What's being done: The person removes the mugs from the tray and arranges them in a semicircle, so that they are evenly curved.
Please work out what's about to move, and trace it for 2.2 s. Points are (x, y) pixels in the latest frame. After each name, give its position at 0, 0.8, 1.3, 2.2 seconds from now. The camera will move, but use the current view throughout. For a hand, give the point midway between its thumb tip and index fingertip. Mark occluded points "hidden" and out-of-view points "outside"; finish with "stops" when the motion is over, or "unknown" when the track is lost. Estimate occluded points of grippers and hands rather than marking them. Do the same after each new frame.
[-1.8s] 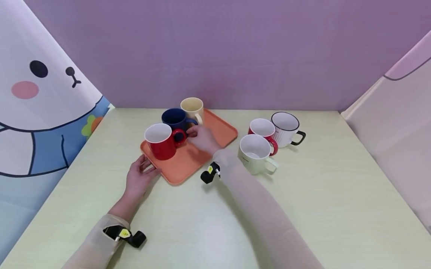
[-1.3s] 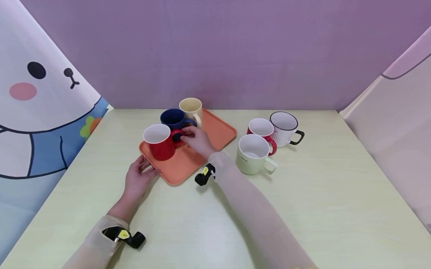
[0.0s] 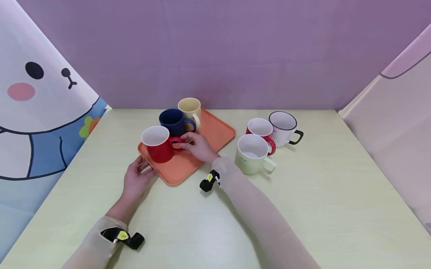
large red mug with white interior: (158, 144) (164, 143) (167, 135) (186, 111)
right hand: (178, 143) (183, 142) (187, 136) (207, 114)

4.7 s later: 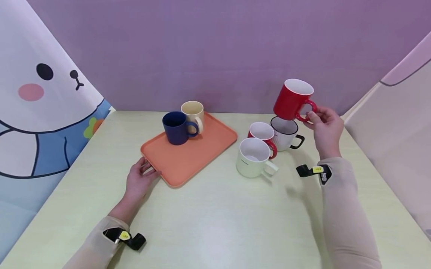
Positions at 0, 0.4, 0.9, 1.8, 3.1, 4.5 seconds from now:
large red mug with white interior: (293, 100) (306, 100) (318, 106) (315, 125) (307, 138) (305, 140)
right hand: (309, 108) (322, 110) (334, 116) (332, 135) (323, 149) (317, 156)

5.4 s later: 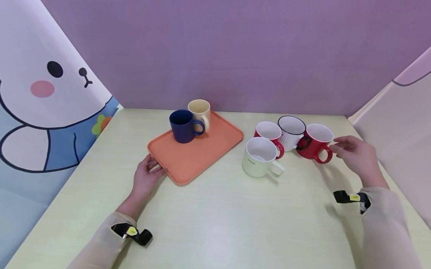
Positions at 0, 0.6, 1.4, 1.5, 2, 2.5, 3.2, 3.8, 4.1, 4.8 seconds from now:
right hand: (331, 143) (310, 128) (264, 122) (259, 122) (235, 122) (214, 126) (203, 128) (197, 125) (197, 125) (195, 131)

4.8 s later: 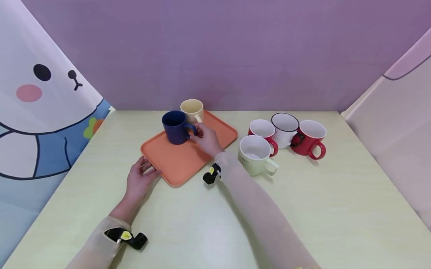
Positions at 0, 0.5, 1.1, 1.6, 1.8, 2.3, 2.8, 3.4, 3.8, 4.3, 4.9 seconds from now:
dark blue mug: (176, 128) (176, 127) (177, 127) (179, 128) (179, 128) (178, 124) (181, 118) (185, 116) (196, 111) (216, 110) (240, 107)
right hand: (189, 131) (190, 132) (191, 135) (193, 136) (194, 135) (193, 133) (196, 128) (202, 126) (213, 122) (231, 121) (255, 121)

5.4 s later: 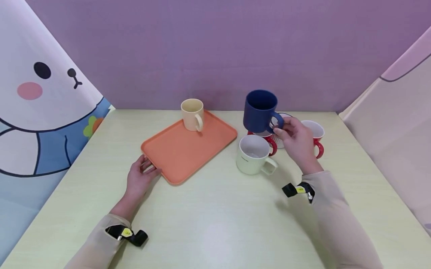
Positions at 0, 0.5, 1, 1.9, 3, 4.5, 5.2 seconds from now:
dark blue mug: (260, 111) (281, 111) (305, 109) (340, 115) (348, 138) (331, 153) (328, 151)
right hand: (276, 126) (296, 128) (317, 128) (352, 135) (361, 157) (344, 171) (339, 169)

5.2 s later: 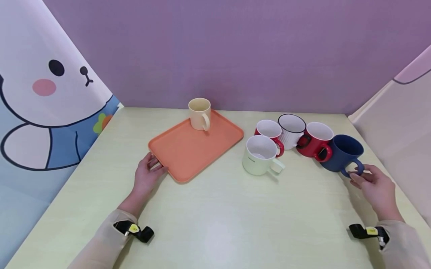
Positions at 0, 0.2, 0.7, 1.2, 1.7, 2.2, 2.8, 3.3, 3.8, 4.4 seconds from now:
right hand: (351, 174) (351, 174) (365, 169) (362, 154) (331, 137) (298, 123) (262, 118) (238, 117) (224, 118) (211, 121)

